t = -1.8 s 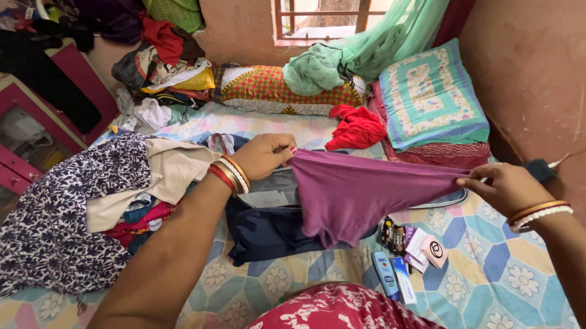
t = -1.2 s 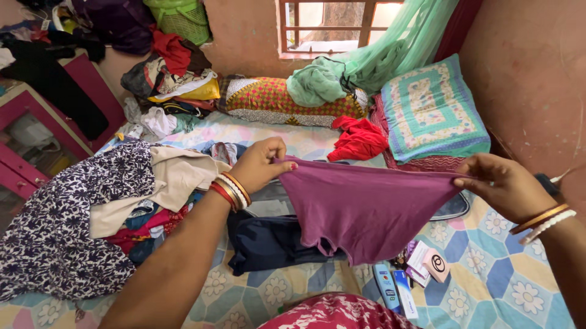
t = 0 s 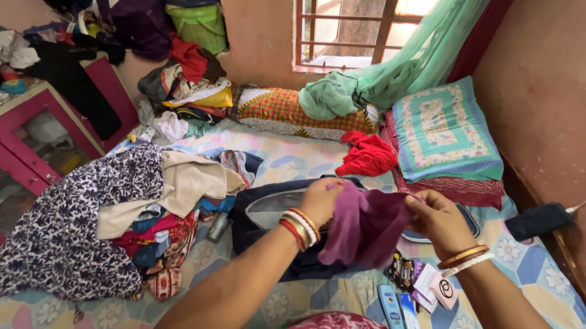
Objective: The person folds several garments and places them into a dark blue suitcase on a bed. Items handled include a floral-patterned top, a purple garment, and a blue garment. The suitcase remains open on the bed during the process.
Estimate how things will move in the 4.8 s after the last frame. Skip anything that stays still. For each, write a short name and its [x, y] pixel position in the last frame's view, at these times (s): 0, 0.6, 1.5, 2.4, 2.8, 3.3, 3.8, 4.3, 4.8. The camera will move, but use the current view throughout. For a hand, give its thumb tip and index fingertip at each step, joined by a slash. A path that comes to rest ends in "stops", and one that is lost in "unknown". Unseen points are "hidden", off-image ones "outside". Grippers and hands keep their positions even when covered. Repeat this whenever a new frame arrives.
purple garment: [366, 224] [364, 262] [349, 248] [339, 243] [349, 226] [359, 218] [401, 235] [363, 237] [360, 241]
left hand: [342, 184]/[346, 183] [375, 209]/[381, 210] [354, 211]/[368, 211] [346, 204]/[357, 205] [329, 194]/[334, 191] [337, 185]/[350, 183] [373, 238]/[384, 238] [352, 207]/[360, 196] [348, 206]/[356, 191]
right hand: [412, 198]/[412, 202] [386, 212]/[380, 216] [379, 239]/[377, 219] [370, 252]/[368, 230] [392, 208]/[401, 205] [408, 179]/[402, 190] [432, 162]/[420, 168] [405, 215]/[372, 230] [392, 216]/[367, 214]

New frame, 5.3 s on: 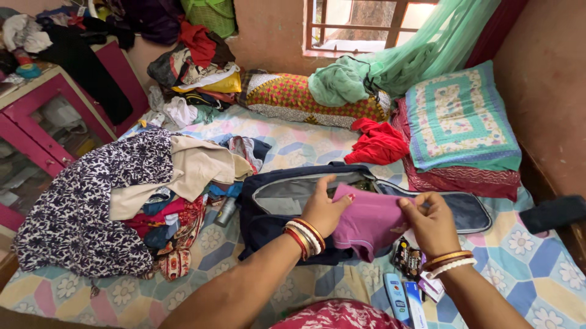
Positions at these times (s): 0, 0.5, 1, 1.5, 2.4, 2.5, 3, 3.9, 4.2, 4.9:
purple garment: [368, 219] [353, 215] [321, 201] [271, 184] [285, 164] [274, 157] [276, 180] [261, 167] [272, 181] [280, 183]
left hand: [349, 197]/[336, 178] [334, 205]/[334, 189] [305, 181]/[305, 172] [273, 158]/[273, 153] [247, 184]/[260, 179] [222, 162]/[245, 155] [223, 147]/[258, 156] [254, 167]/[269, 173] [247, 160]/[270, 165] [257, 168]/[264, 163]
right hand: [404, 200]/[410, 203] [385, 211]/[383, 194] [356, 192]/[361, 186] [287, 169]/[290, 172] [304, 132]/[304, 142] [306, 128]/[302, 134] [321, 165]/[316, 167] [252, 179]/[253, 171] [288, 174]/[289, 177] [299, 165]/[291, 174]

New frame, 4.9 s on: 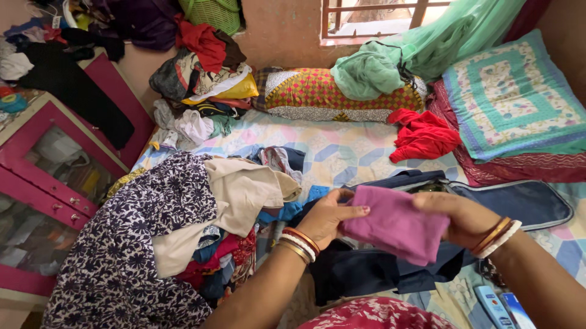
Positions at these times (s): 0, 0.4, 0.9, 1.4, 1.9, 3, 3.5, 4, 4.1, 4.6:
purple garment: [394, 223] [385, 223] [388, 225] [380, 221] [393, 230] [391, 228] [372, 237] [365, 234] stops
left hand: [362, 208]/[359, 197] [359, 214]/[362, 203] [360, 229]/[364, 212] [347, 215]/[355, 206] [373, 220]/[375, 211] [353, 220]/[345, 212] [350, 222]/[342, 216] [351, 220]/[344, 210] [354, 218]/[348, 208] [345, 205]/[349, 198]
right hand: [420, 200]/[400, 207] [411, 226]/[398, 213] [415, 226]/[405, 213] [426, 221]/[409, 217] [403, 239]/[402, 221] [390, 228]/[386, 230] [371, 225]/[371, 222] [364, 228]/[368, 223] [367, 231]/[375, 221] [362, 240]/[365, 226]

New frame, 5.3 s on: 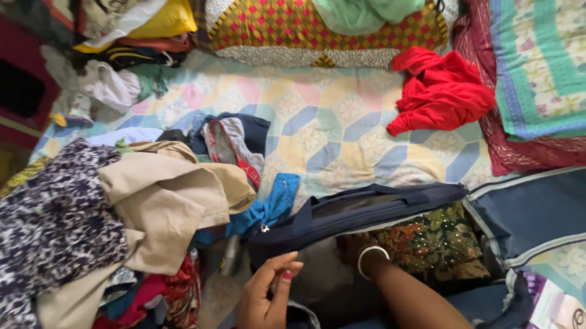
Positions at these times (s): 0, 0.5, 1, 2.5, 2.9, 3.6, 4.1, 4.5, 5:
blue shorts with white stripe: [263, 211] [263, 211] [263, 211] [274, 204] [256, 213] [149, 318] outside outside outside
left hand: [286, 273]/[292, 256] [221, 319]/[223, 292] outside/[134, 326] [243, 222]/[244, 226] [228, 236]/[233, 235] [109, 294]/[124, 288] unknown
right hand: [339, 253]/[343, 234] [377, 267]/[379, 238] [376, 282]/[375, 240] [416, 287]/[436, 250] [405, 296]/[417, 252] outside/[438, 288] outside outside outside

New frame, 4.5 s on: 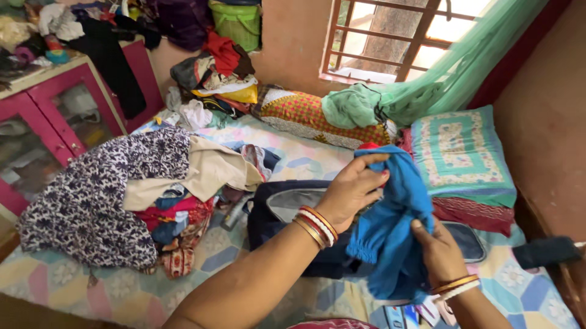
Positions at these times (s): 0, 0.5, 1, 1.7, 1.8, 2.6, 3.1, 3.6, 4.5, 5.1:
blue shorts with white stripe: [392, 224] [446, 281] [427, 285] [402, 267] [405, 267] [359, 255] [319, 244] [317, 241] [322, 232] [303, 230]
left hand: [381, 176]/[386, 166] [413, 255]/[414, 257] [393, 215]/[383, 204] [420, 229]/[419, 206] [418, 229]/[418, 207] [316, 224]/[317, 219] [285, 213]/[283, 212] [285, 208]/[289, 209] [294, 196]/[289, 187] [317, 191]/[325, 188]
right hand: [413, 221]/[404, 214] [486, 247]/[473, 241] [487, 272]/[482, 271] [421, 287]/[433, 263] [423, 282]/[442, 263] [404, 243]/[413, 233] [371, 224]/[380, 216] [374, 219]/[385, 213] [381, 225]/[392, 222] [354, 254]/[353, 234]

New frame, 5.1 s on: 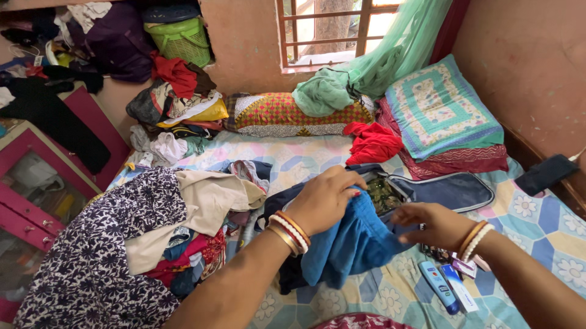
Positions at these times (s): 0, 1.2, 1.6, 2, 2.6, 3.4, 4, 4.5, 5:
blue shorts with white stripe: [353, 236] [358, 231] [372, 227] [370, 228] [379, 227] [363, 230] [350, 243] [357, 229] [356, 231]
left hand: [354, 192]/[361, 186] [337, 186]/[345, 177] [326, 186]/[331, 180] [329, 193]/[335, 187] [355, 219]/[363, 217] [350, 197]/[347, 187] [355, 202]/[354, 186] [327, 221]/[321, 220] [317, 212]/[315, 207]
right hand: [401, 240]/[391, 221] [387, 212]/[384, 208] [390, 206]/[388, 194] [390, 199]/[397, 187] [397, 185]/[384, 177] [390, 185]/[394, 183] [358, 214]/[361, 194] [374, 196]/[374, 176] [385, 196]/[387, 181]

